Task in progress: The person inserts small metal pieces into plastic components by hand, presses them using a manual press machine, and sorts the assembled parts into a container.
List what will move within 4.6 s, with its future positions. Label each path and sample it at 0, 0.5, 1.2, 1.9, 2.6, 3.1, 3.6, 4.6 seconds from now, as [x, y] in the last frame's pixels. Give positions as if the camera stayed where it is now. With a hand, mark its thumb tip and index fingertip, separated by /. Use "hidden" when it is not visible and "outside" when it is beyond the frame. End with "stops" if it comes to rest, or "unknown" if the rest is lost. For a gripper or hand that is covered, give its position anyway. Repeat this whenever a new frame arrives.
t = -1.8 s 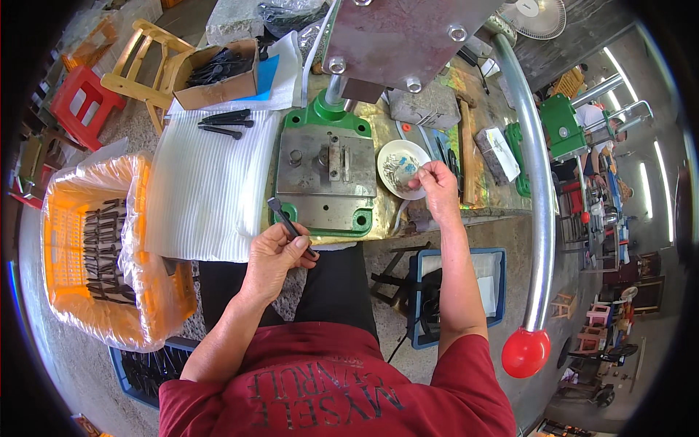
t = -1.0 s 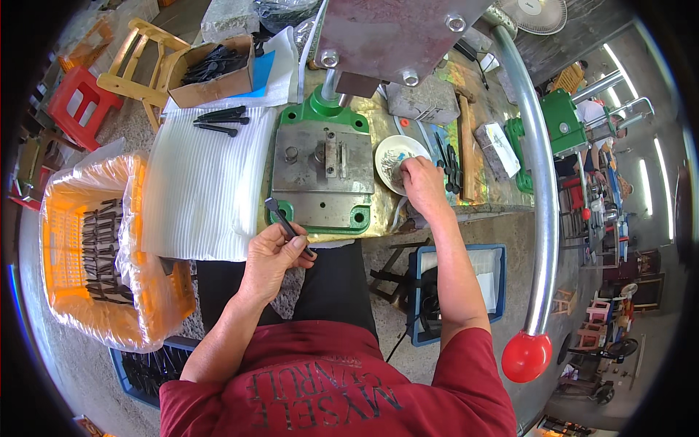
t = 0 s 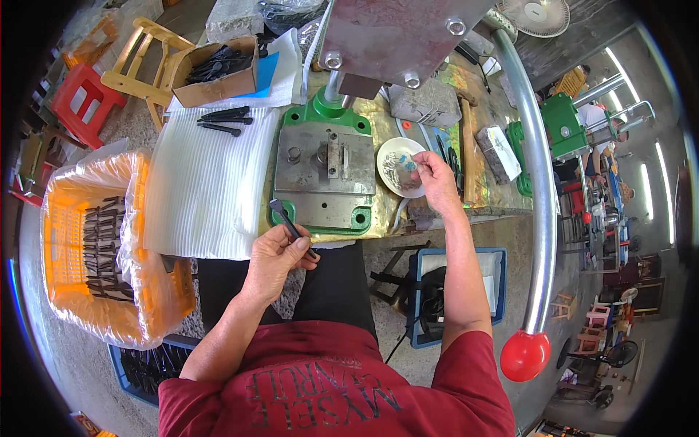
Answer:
black plastic arm with round head: [307, 227] [316, 227] [348, 228] [342, 239] [337, 239] [327, 227] stops
small metal pin: [415, 163] [412, 181] hidden hidden hidden [342, 237] stops
right hand: [419, 165]/[416, 159] [416, 177]/[414, 165] [363, 230]/[369, 210] [352, 241]/[359, 223] [349, 242]/[356, 226] [347, 243]/[348, 233] stops

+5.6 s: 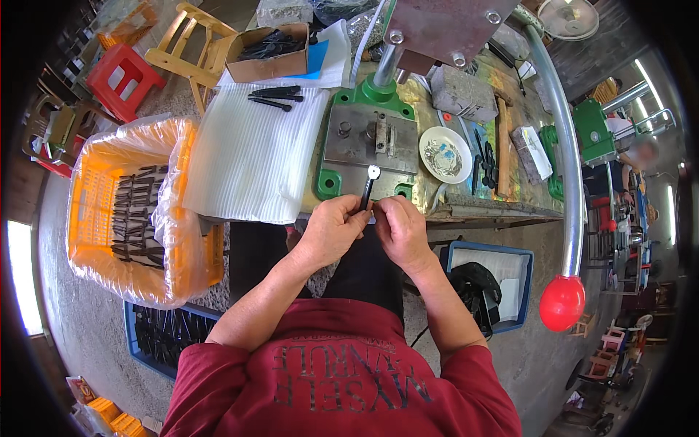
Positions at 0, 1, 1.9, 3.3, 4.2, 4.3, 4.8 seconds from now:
black plastic arm with round head: [366, 196] [360, 193] [353, 188] [339, 184] [341, 188] [343, 189] [343, 194]
left hand: [368, 213]/[370, 209] [362, 212]/[363, 211] [362, 200]/[362, 204] [349, 191]/[354, 187] [355, 197]/[356, 193] [358, 200]/[359, 196] [364, 208]/[365, 201]
right hand: [379, 214]/[381, 208] [373, 216]/[376, 208] [372, 207]/[368, 210] [376, 214]/[374, 220] [376, 214]/[372, 222] [378, 214]/[374, 222] [382, 210]/[378, 219]

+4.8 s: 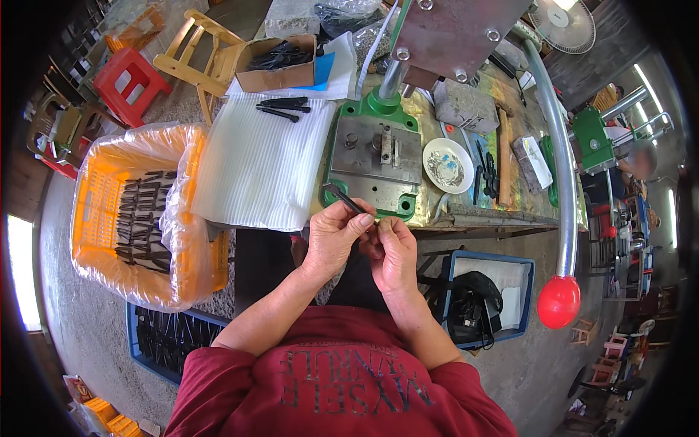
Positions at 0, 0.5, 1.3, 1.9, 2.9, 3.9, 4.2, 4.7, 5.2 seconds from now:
black plastic arm with round head: [349, 203] [347, 197] [351, 132] [363, 122] [389, 126] [392, 126] [393, 128] [392, 132] [387, 128]
steel press lever with red ball knob: [564, 164] [564, 164] [564, 164] [564, 164] [570, 144] [568, 137] [572, 139] [513, 139] [536, 145]
left hand: [370, 216]/[371, 210] [363, 208]/[367, 202] [363, 142]/[366, 137] [371, 131]/[373, 125] [385, 133]/[386, 126] [391, 133]/[389, 128] [391, 135]/[389, 129] [388, 135]/[388, 125] [388, 137]/[385, 130]
right hand: [387, 219]/[383, 227] [385, 215]/[383, 224] [392, 217]/[386, 225] [408, 232]/[402, 240] [561, 337]/[579, 278] [584, 297]/[566, 283] [594, 283]/[571, 284] [446, 227]/[459, 237] [496, 270]/[502, 268]

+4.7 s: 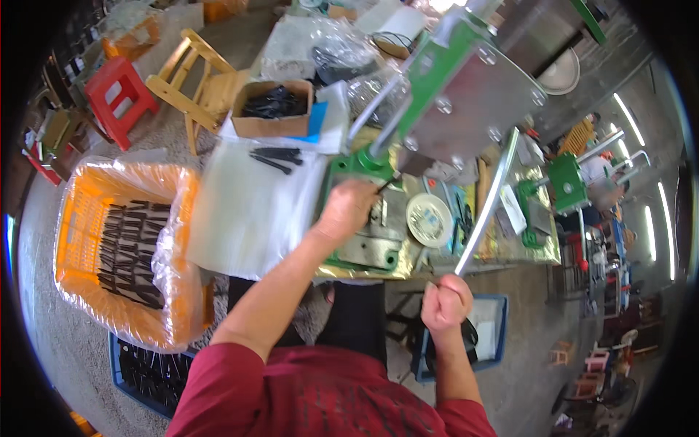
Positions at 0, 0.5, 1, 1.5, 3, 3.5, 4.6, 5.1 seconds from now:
black plastic arm with round head: [377, 191] [373, 187] [344, 168] [314, 180] [307, 181] [359, 179] [372, 186] [372, 185]
steel press lever with red ball knob: [488, 208] [507, 223] [529, 235] [530, 226] [530, 226] [530, 226] [530, 231] [524, 224]
left hand: [373, 194]/[373, 185] [372, 196]/[370, 189] [356, 181]/[359, 179] [326, 189]/[333, 186] [322, 193]/[325, 188] [366, 189]/[367, 184] [370, 194]/[369, 188] [371, 195]/[371, 188]
right hand: [425, 282]/[437, 290] [469, 322]/[474, 319] [537, 368]/[545, 309] [444, 302]/[428, 290] [396, 293]/[382, 292] unknown

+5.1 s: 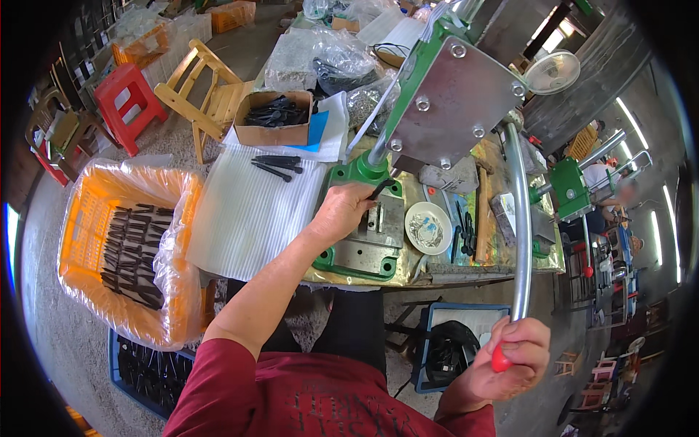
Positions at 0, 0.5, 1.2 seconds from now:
black plastic arm with round head: [375, 192] [376, 193] [328, 176]
steel press lever with red ball knob: [522, 224] [498, 224] [527, 239]
left hand: [373, 202]/[373, 194] [376, 203]/[373, 195] [341, 187]/[345, 181]
right hand: [488, 351]/[495, 343] [450, 320]/[454, 318] [534, 382]/[552, 321]

